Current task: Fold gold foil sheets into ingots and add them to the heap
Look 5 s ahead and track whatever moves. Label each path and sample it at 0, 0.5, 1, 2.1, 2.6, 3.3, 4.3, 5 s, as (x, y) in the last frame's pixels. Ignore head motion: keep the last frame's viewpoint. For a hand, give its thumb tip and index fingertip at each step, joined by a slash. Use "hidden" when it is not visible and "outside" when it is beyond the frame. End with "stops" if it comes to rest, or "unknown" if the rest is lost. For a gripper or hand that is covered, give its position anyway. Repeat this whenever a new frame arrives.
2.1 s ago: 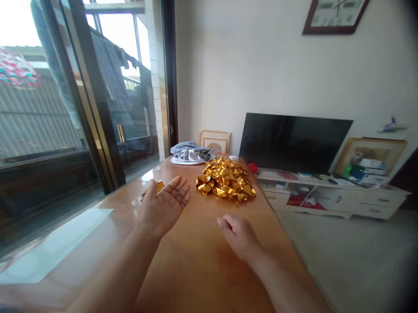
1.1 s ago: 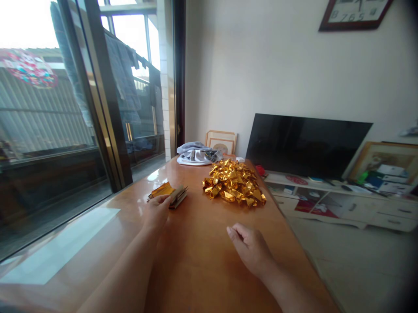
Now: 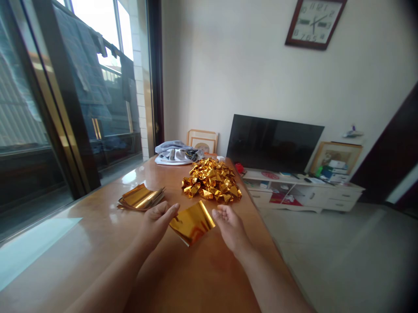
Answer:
gold foil sheet with white back: (192, 223) (206, 221) (206, 206) (198, 226) (200, 229) (197, 226) stops
left hand: (180, 206)/(173, 220) (191, 211)/(186, 216) (196, 211)/(192, 220) (194, 253)/(196, 237) (188, 250)/(188, 247) (194, 241)/(189, 247) (185, 237)/(182, 244) (190, 236)/(180, 243)
right hand: (215, 212)/(217, 209) (220, 214)/(218, 214) (224, 211)/(219, 209) (207, 246)/(201, 242) (208, 250)/(207, 247) (212, 240)/(209, 246) (211, 235)/(215, 241) (213, 235)/(216, 241)

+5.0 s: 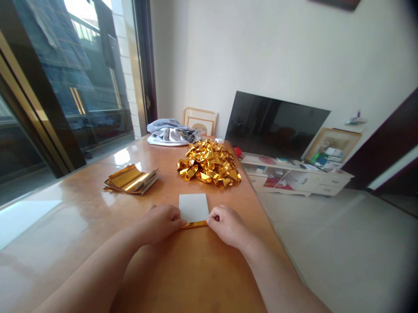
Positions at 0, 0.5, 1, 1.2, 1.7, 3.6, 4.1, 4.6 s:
left hand: (186, 221)/(175, 228) (186, 219)/(176, 228) (186, 218)/(177, 227) (186, 219)/(177, 226) (187, 221)/(178, 226) (189, 226)/(200, 230) (183, 225)/(189, 226) (179, 227)/(191, 229)
right hand: (211, 219)/(213, 226) (211, 219)/(213, 225) (212, 218)/(214, 224) (212, 218)/(213, 224) (211, 219)/(213, 224) (211, 234)/(204, 234) (206, 237)/(199, 231) (195, 241)/(190, 239)

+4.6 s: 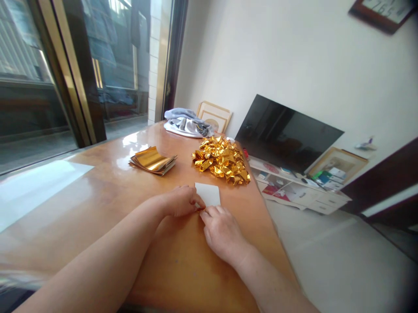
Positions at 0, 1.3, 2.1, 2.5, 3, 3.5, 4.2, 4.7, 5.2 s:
gold foil sheet with white back: (208, 197) (209, 198) (217, 188) (214, 189) (209, 185) (211, 194) stops
left hand: (195, 209)/(205, 213) (192, 210)/(204, 211) (200, 181)/(196, 182) (216, 193)/(215, 193) (205, 198)/(206, 200) (207, 209)/(208, 212) (198, 204)/(198, 205) (196, 204)/(197, 205) (199, 204)/(207, 208)
right hand: (208, 223)/(203, 221) (232, 213)/(226, 217) (225, 201)/(224, 205) (219, 204)/(216, 206) (230, 201)/(227, 194) (219, 212)/(216, 213) (218, 207)/(219, 207) stops

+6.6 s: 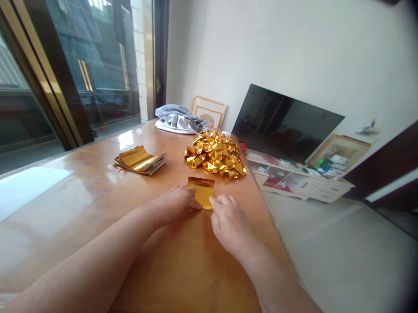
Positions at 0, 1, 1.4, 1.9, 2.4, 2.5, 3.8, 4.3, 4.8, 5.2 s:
gold foil sheet with white back: (201, 193) (199, 193) (197, 193) (194, 194) (196, 193) (196, 193) (201, 186) (204, 178) (208, 187) (205, 194)
left hand: (195, 207)/(199, 215) (181, 203)/(188, 206) (180, 204)/(188, 206) (183, 203)/(188, 206) (182, 206)/(188, 205) (181, 206)/(188, 205) (184, 181)/(184, 182) (195, 184)/(194, 184) (192, 191)/(195, 191) (193, 201)/(195, 203)
right hand: (217, 213)/(210, 208) (184, 226)/(194, 211) (178, 233)/(192, 211) (171, 242)/(185, 211) (183, 235)/(195, 210) (189, 233)/(201, 211) (206, 195)/(209, 197) (199, 193)/(200, 195) (228, 177)/(219, 180) (229, 177)/(229, 174)

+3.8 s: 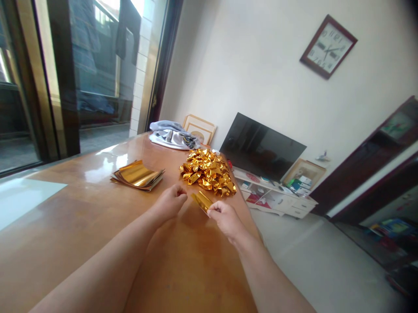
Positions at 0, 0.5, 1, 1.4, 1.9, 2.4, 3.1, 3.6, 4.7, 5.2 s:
gold foil sheet with white back: (203, 203) (208, 196) (210, 204) (207, 211) (199, 209) (198, 214) stops
left hand: (187, 198)/(187, 199) (201, 202)/(198, 201) (196, 208)/(199, 208) (196, 217)/(197, 219) (200, 223)/(200, 227) (188, 222)/(189, 228) (187, 220)/(187, 221) (187, 222)/(190, 222) (200, 227)/(198, 232) (198, 226)/(201, 230)
right hand: (209, 212)/(210, 214) (204, 210)/(203, 211) (226, 196)/(219, 198) (227, 195)/(226, 192) (209, 227)/(207, 228) (208, 223)/(206, 228) (207, 220)/(207, 216) (207, 221)/(208, 215) (215, 220)/(214, 219) (219, 242)/(209, 227)

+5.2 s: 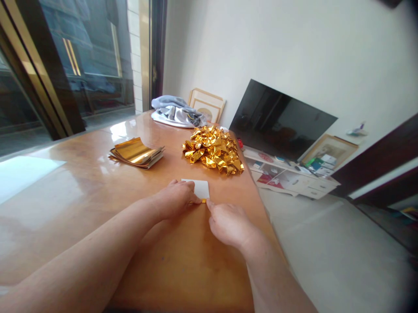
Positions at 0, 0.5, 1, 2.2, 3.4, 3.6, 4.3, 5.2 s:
gold foil sheet with white back: (198, 190) (197, 190) (197, 190) (188, 190) (189, 189) (191, 190) stops
left hand: (195, 203)/(200, 207) (194, 204)/(201, 207) (184, 202)/(193, 207) (180, 200)/(179, 198) (183, 198)/(178, 195) (180, 198)/(178, 195) (178, 196)/(177, 195) (184, 183)/(181, 185)
right hand: (217, 219)/(209, 204) (207, 198)/(201, 198) (203, 203)/(204, 199) (180, 206)/(185, 199) (185, 209)/(189, 202) (193, 206)/(196, 201) (213, 205)/(215, 202) (206, 198)/(207, 196)

